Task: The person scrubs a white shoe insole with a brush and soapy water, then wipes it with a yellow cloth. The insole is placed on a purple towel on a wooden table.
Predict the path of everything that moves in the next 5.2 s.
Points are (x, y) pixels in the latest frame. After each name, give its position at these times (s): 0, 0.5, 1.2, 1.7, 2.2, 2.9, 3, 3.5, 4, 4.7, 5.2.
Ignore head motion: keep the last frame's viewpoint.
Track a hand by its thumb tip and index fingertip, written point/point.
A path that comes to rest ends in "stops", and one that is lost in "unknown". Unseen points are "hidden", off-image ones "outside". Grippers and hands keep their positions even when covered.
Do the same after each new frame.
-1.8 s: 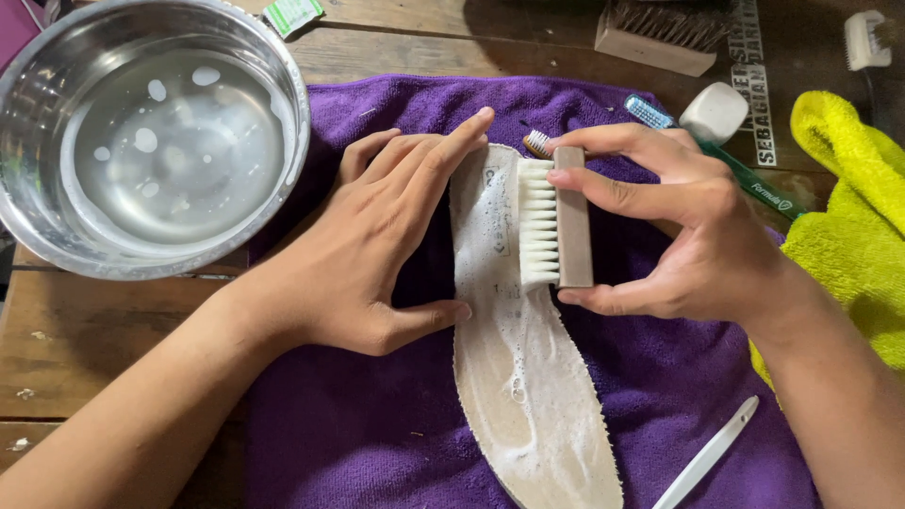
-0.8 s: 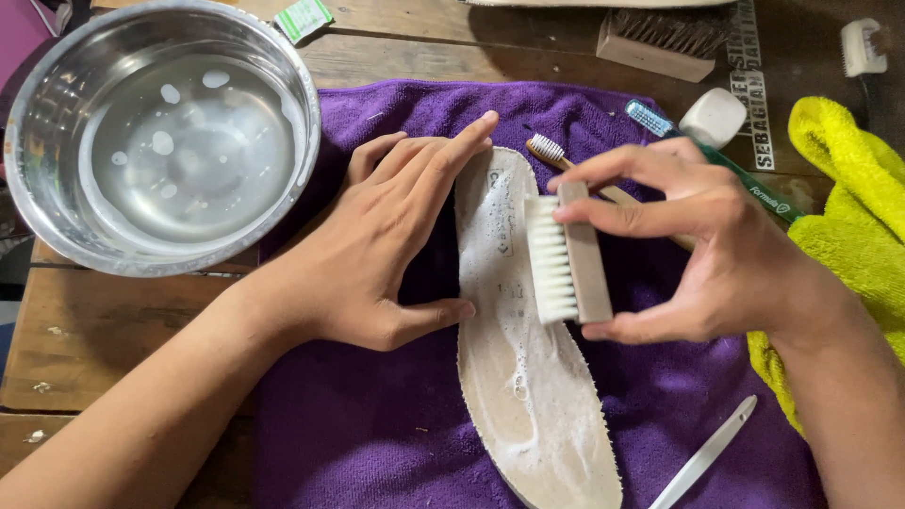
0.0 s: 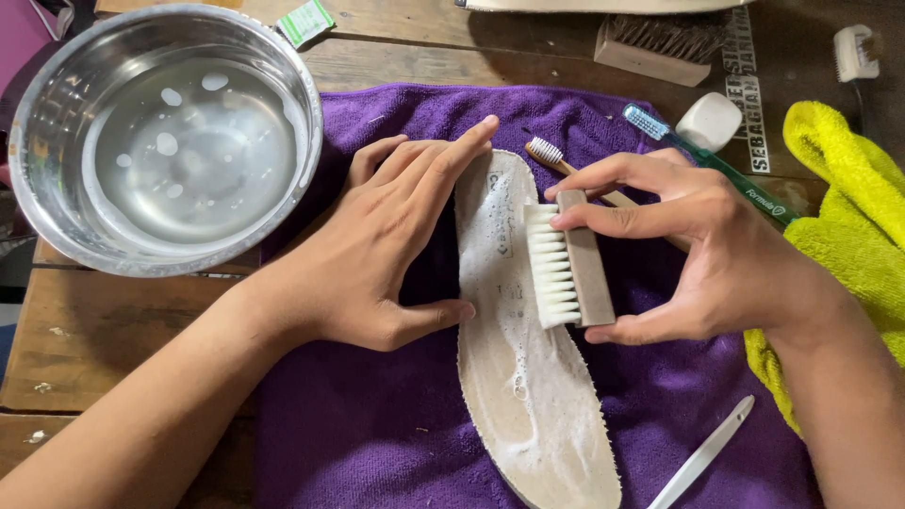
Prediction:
wooden scrub brush with white bristles: (573, 260) (566, 248) (560, 231) (564, 281) (561, 250) (558, 266) (559, 271) (558, 254) (563, 294) (540, 264) (535, 250)
right hand: (578, 340)/(556, 231) (568, 324)/(554, 213) (560, 309)/(551, 191) (573, 369)/(545, 249) (565, 332)/(547, 219) (560, 339)/(544, 242) (563, 347)/(544, 249) (555, 327)/(547, 230) (568, 371)/(541, 283) (527, 344)/(510, 256) (516, 328)/(496, 220)

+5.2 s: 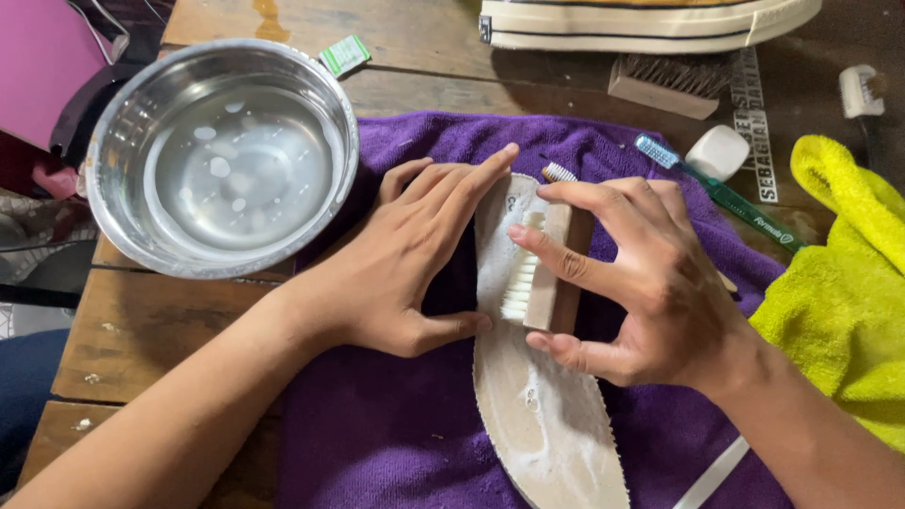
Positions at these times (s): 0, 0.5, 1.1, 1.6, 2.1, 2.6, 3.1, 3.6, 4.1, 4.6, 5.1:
wooden scrub brush with white bristles: (546, 266) (543, 258) (544, 279) (546, 282) (547, 283) (537, 266) (530, 282) (545, 272) (548, 300) (536, 312) (570, 268)
right hand: (527, 338)/(511, 237) (517, 337)/(516, 218) (516, 360)/(512, 237) (523, 360)/(514, 245) (529, 360)/(515, 249) (513, 342)/(507, 237) (503, 357)/(503, 253) (523, 342)/(521, 245) (540, 372)/(516, 280) (517, 384)/(513, 291) (562, 345)/(561, 224)

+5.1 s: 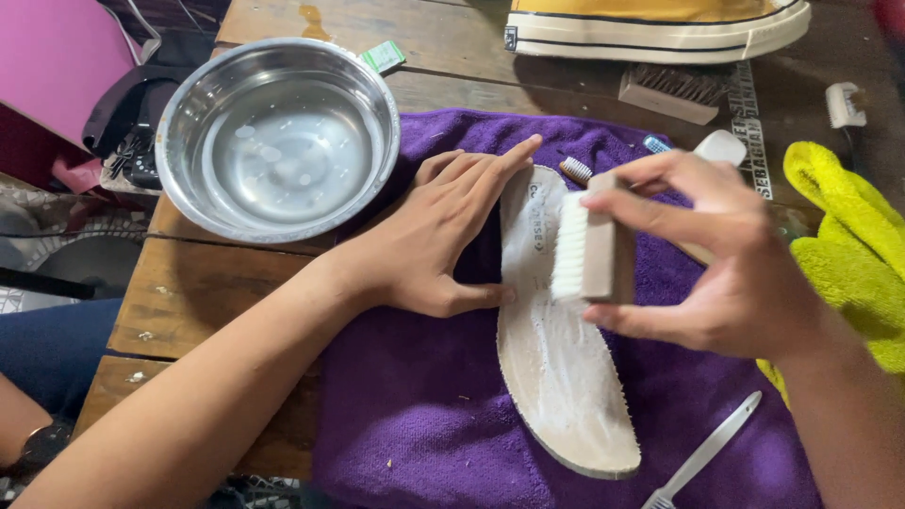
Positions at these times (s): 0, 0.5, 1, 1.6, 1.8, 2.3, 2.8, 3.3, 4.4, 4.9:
wooden scrub brush with white bristles: (594, 243) (433, 125) (321, 142) (323, 146) (322, 142) (546, 148) (581, 282) (580, 245) (601, 251) (588, 264)
left hand: (514, 302)/(535, 144) (508, 299)/(525, 170) (513, 297)/(531, 171) (515, 293)/(534, 155) (518, 297)/(536, 152) (514, 299)/(522, 154) (523, 299)/(537, 142) (526, 299)/(542, 147) (516, 292)/(541, 161) (528, 295)/(546, 177)
right hand: (584, 314)/(587, 203) (410, 181)/(417, 63) (287, 194)/(299, 104) (290, 199)/(312, 123) (289, 196)/(311, 116) (558, 155)/(549, 107) (563, 354)/(559, 260) (552, 314)/(569, 221) (600, 290)/(591, 211) (574, 327)/(581, 232)

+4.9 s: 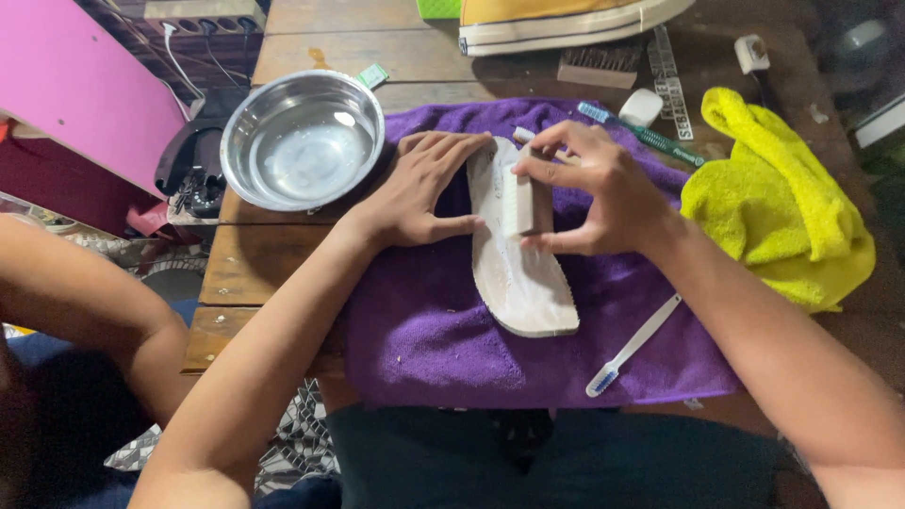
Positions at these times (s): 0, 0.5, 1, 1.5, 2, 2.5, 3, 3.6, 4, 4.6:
wooden scrub brush with white bristles: (525, 195) (526, 206) (528, 181) (525, 185) (525, 185) (520, 178) (519, 214) (502, 189) (493, 189) (497, 169)
left hand: (487, 226)/(493, 140) (483, 219)/(497, 130) (489, 201)/(503, 119) (487, 202)/(497, 121) (485, 203)/(496, 120) (485, 203)/(496, 120) (484, 200)/(493, 117) (480, 196)/(482, 104) (475, 199)/(477, 101) (472, 190)/(474, 95)
right hand: (523, 244)/(516, 172) (516, 260)/(506, 188) (512, 233)/(506, 157) (512, 237)/(504, 164) (511, 235)/(505, 164) (503, 231)/(501, 158) (507, 260)/(494, 201) (488, 238)/(487, 169) (484, 244)/(473, 173) (483, 223)/(481, 149)

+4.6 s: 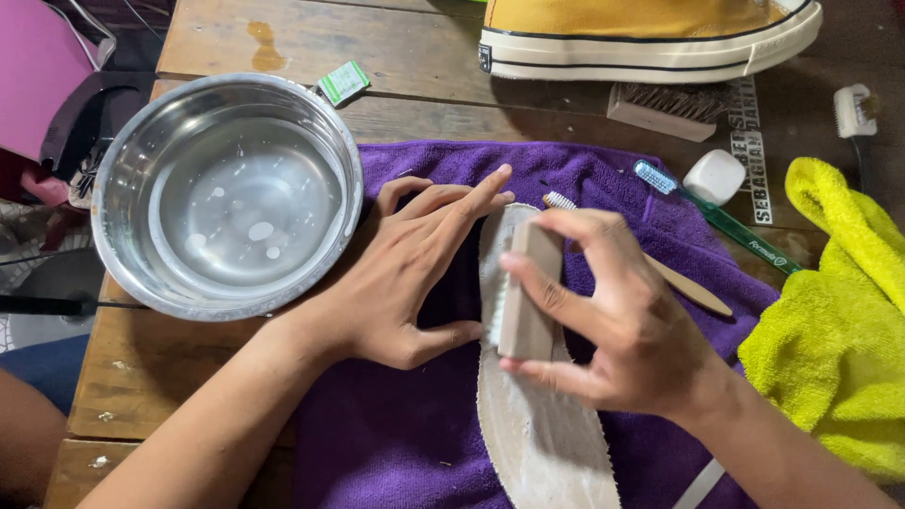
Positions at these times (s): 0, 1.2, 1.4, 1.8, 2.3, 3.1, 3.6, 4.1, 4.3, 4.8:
wooden scrub brush with white bristles: (526, 293) (515, 290) (522, 306) (525, 250) (520, 260) (524, 256) (537, 284) (560, 313) (556, 275) (554, 316)
left hand: (491, 333)/(502, 174) (494, 336)/(503, 176) (488, 335)/(502, 173) (490, 335)/(497, 171) (489, 337)/(503, 182) (488, 338)/(506, 180) (491, 341)/(505, 185) (496, 339)/(517, 187) stops
right hand: (499, 368)/(505, 260) (495, 353)/(499, 261) (508, 377)/(512, 292) (500, 314)/(534, 233) (510, 327)/(516, 237) (506, 316)/(526, 239) (531, 350)/(536, 269) (551, 384)/(554, 300) (540, 337)/(552, 263) (547, 386)/(547, 305)

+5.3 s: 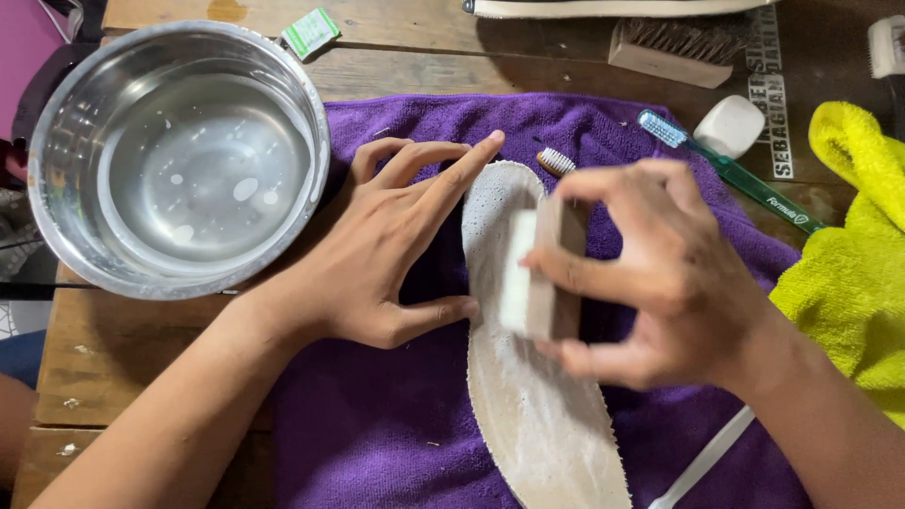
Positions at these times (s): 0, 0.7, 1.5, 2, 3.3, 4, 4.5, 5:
wooden scrub brush with white bristles: (543, 270) (548, 285) (525, 300) (515, 399) (516, 390) (535, 387) (570, 463) (588, 453)
left hand: (486, 314)/(497, 139) (485, 314)/(500, 143) (486, 311)/(497, 139) (481, 315)/(491, 138) (469, 330)/(495, 142) (469, 336)/(496, 150) (484, 339)/(495, 153) (484, 336)/(487, 158)
right hand: (531, 340)/(530, 260) (542, 353)/(535, 280) (515, 386)/(504, 294) (524, 475)/(487, 402) (515, 457)/(493, 391) (525, 458)/(514, 386) (568, 475)/(539, 476) (570, 468)/(552, 457)

